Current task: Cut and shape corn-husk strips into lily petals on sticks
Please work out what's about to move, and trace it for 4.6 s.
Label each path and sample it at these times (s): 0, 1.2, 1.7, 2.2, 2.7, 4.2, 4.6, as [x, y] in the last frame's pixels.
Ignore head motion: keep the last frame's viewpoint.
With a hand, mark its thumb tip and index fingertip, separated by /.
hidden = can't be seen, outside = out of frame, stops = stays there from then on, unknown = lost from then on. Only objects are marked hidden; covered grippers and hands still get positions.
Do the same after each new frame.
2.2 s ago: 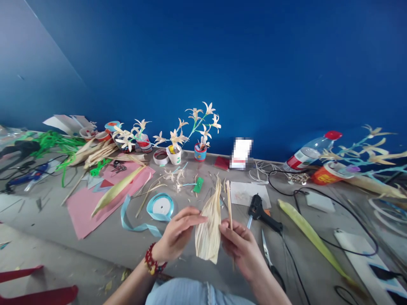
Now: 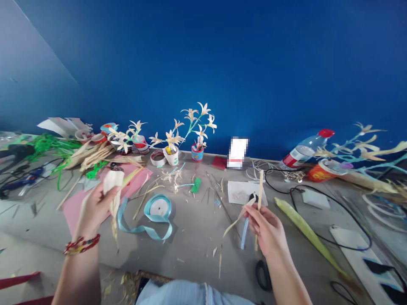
wide dried corn husk: [113, 193] [136, 190] stops
narrow corn-husk strip: [231, 226] [227, 209] [247, 221] [245, 219] [237, 215] [227, 212] [222, 213]
wooden stick: [259, 209] [235, 204] [238, 216] [236, 215] [236, 210] [215, 230] [212, 233]
left hand: [120, 188]/[118, 187] [208, 219]/[206, 226] [210, 221]/[209, 227] [213, 221]/[209, 229] [206, 231]/[204, 236] [213, 234]/[213, 236] [210, 235]/[209, 241]
right hand: [246, 205]/[248, 212] [228, 216]/[227, 216] [220, 219]/[223, 230] [220, 220]/[224, 233] [220, 222]/[224, 228] [216, 229]/[220, 252] [213, 232]/[217, 257]

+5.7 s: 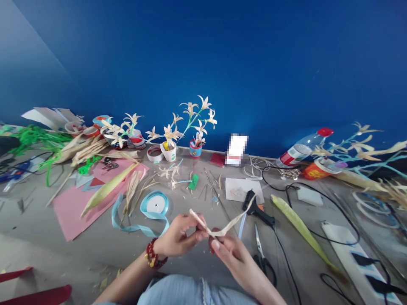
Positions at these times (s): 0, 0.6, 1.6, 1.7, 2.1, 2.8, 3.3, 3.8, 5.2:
narrow corn-husk strip: [229, 226] [210, 226] [219, 221] [218, 221] [216, 226] [224, 242] [232, 220] [209, 216] [223, 223]
wooden stick: [210, 232] [211, 238] [210, 232] [210, 232] [212, 235] [229, 242] [235, 234] [209, 232] [210, 232]
right hand: [213, 236]/[220, 257] [213, 234]/[220, 263] [212, 234]/[209, 246] [212, 233]/[213, 249] [215, 235]/[216, 256] [232, 240]/[234, 263] [236, 234]/[230, 249] [211, 231]/[217, 253] [212, 231]/[216, 254]

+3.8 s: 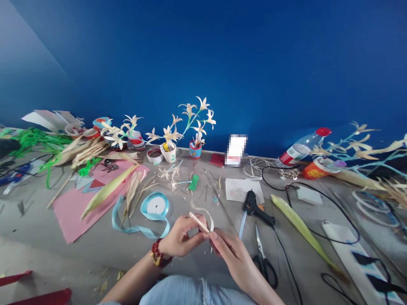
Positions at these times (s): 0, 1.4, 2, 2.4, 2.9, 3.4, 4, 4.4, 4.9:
narrow corn-husk strip: [209, 217] [223, 223] [221, 242] [228, 224] [214, 219] [227, 239] [224, 219] [216, 222] [222, 240]
wooden stick: [210, 233] [211, 233] [227, 244] [215, 233] [213, 237] [240, 243] [214, 232] [213, 239] [230, 244]
right hand: [211, 232]/[217, 253] [212, 232]/[216, 255] [227, 233]/[233, 264] [219, 232]/[220, 252] [216, 233]/[220, 257] [240, 239]/[248, 266] [212, 232]/[217, 251] [214, 233]/[220, 257] [231, 236]/[241, 263]

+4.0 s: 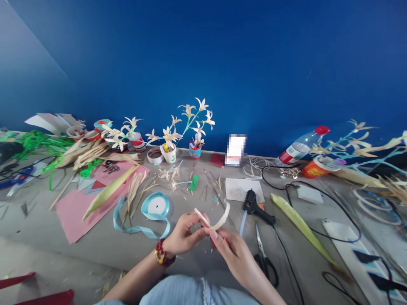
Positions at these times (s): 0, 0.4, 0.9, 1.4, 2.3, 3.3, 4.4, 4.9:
narrow corn-husk strip: [224, 218] [216, 221] [222, 239] [229, 231] [203, 199] [175, 195] [202, 203] [207, 203]
wooden stick: [213, 230] [211, 237] [227, 241] [249, 238] [242, 228] [214, 202] stops
left hand: [210, 230]/[208, 234] [209, 238]/[208, 241] [205, 231]/[202, 236] [203, 226]/[200, 233] [192, 219]/[190, 221] [184, 222]/[183, 223] [205, 222]/[203, 230] [208, 217]/[205, 224]
right hand: [212, 231]/[217, 250] [214, 232]/[220, 256] [230, 235]/[241, 261] [256, 231]/[265, 262] [237, 214]/[233, 225] [224, 190]/[226, 195] [245, 244]/[248, 251] unknown

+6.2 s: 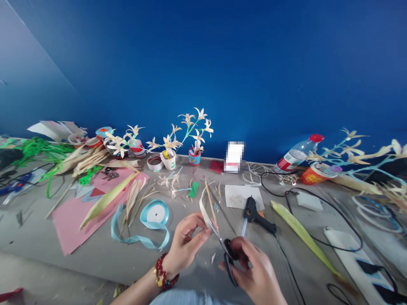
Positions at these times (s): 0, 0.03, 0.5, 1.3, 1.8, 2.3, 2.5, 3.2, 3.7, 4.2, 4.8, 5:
narrow corn-husk strip: [203, 208] [203, 208] [200, 206] [205, 209] [202, 206] [199, 204] [199, 204] [200, 203] [202, 203] [201, 207] [210, 210] [211, 212]
black-handled scissors: [225, 248] [225, 248] [225, 247] [230, 245] [228, 244] [220, 248] [219, 247] [220, 248] [241, 227] [242, 225] [233, 231] [240, 223]
left hand: [211, 229]/[213, 236] [211, 229]/[213, 236] [210, 229]/[213, 235] [207, 226]/[205, 232] [204, 219]/[202, 223] [203, 211]/[201, 219] [202, 211]/[200, 219] [204, 210]/[201, 220] [209, 218]/[204, 225] [208, 224]/[204, 230] [207, 238]/[214, 235] [213, 238]/[215, 243]
right hand: [221, 259]/[231, 257] [221, 259]/[231, 257] [223, 259]/[234, 261] [234, 263]/[231, 259] [232, 263]/[229, 257] [225, 266]/[222, 262] [223, 264]/[220, 261] [221, 261]/[223, 261] [224, 240]/[228, 233] [221, 232]/[232, 225] [224, 242]/[230, 237] [224, 233]/[231, 224]

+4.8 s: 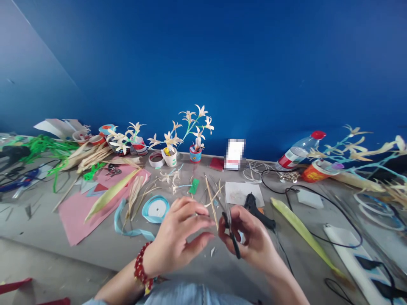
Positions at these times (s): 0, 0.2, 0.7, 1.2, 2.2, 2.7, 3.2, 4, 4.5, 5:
narrow corn-husk strip: [209, 204] [210, 206] [213, 211] [214, 209] [213, 216] [213, 222] [214, 224] [211, 210] [208, 204] [210, 201]
black-handled scissors: [230, 225] [238, 216] [219, 235] [218, 234] [223, 238] [224, 243] [242, 229] [244, 224] [220, 236] [218, 236]
left hand: [205, 231]/[212, 228] [211, 231]/[213, 235] [209, 211]/[207, 216] [210, 211]/[208, 218] [212, 215]/[207, 219] [210, 221]/[207, 222] [212, 223]/[211, 224] [214, 220]/[214, 227] [206, 213]/[207, 220] [210, 216]/[210, 225]
right hand: [222, 236]/[228, 230] [222, 226]/[229, 218] [219, 247]/[219, 246] [217, 245]/[218, 247] [228, 254]/[225, 253] [230, 264]/[230, 260] [232, 243]/[234, 241] [223, 226]/[232, 222] [218, 254]/[222, 253] [215, 250]/[221, 252]

